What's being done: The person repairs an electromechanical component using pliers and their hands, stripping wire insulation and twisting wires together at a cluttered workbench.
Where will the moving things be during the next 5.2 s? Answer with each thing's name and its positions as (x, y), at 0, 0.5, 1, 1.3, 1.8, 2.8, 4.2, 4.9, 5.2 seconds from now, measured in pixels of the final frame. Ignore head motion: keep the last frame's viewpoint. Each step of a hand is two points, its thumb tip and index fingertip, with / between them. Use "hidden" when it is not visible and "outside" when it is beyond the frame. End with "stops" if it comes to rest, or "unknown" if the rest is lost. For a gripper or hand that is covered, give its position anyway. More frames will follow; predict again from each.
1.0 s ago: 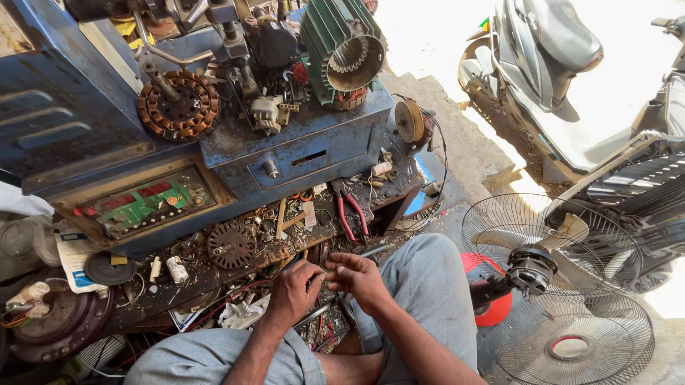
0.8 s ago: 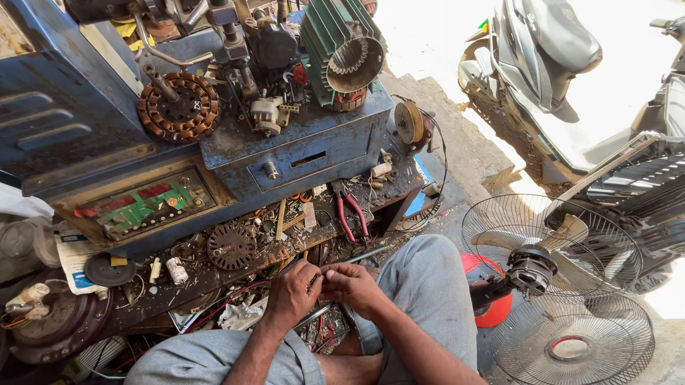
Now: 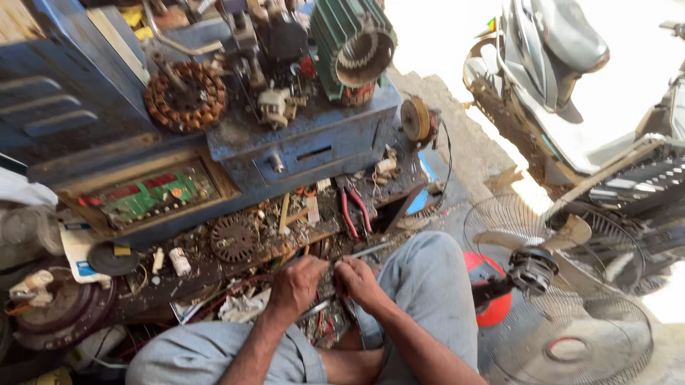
left hand: (323, 270)/(325, 265) (323, 275)/(317, 278) (326, 283)/(318, 280) (330, 281)/(324, 273) (325, 276)/(325, 272) (326, 277)/(327, 273) (329, 276)/(330, 258) (327, 278)/(334, 262) (326, 279)/(334, 262)
right hand: (338, 265)/(339, 278) (328, 276)/(325, 278) (328, 280)/(327, 284) (332, 271)/(334, 281) (332, 273)/(332, 277) (334, 275)/(335, 279) (337, 272)/(337, 275) (334, 278)/(335, 281) (337, 279)/(337, 282)

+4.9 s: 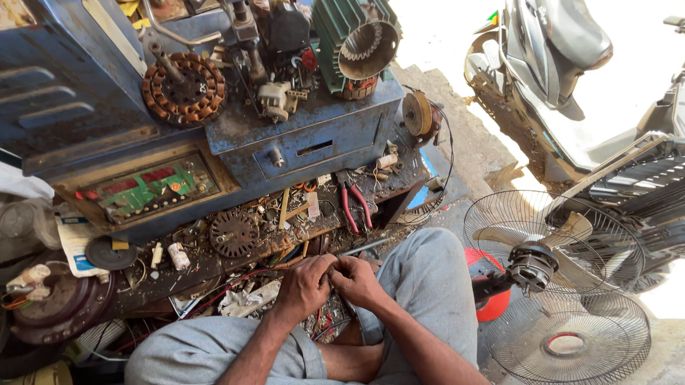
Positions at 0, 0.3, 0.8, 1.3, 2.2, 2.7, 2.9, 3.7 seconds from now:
right hand: (332, 273)/(333, 276) (334, 274)/(334, 277) (334, 275)/(335, 277) (333, 276)/(337, 272) (337, 271)/(336, 275) (333, 270)/(332, 272) (333, 269)/(329, 267) (343, 256)/(337, 254)

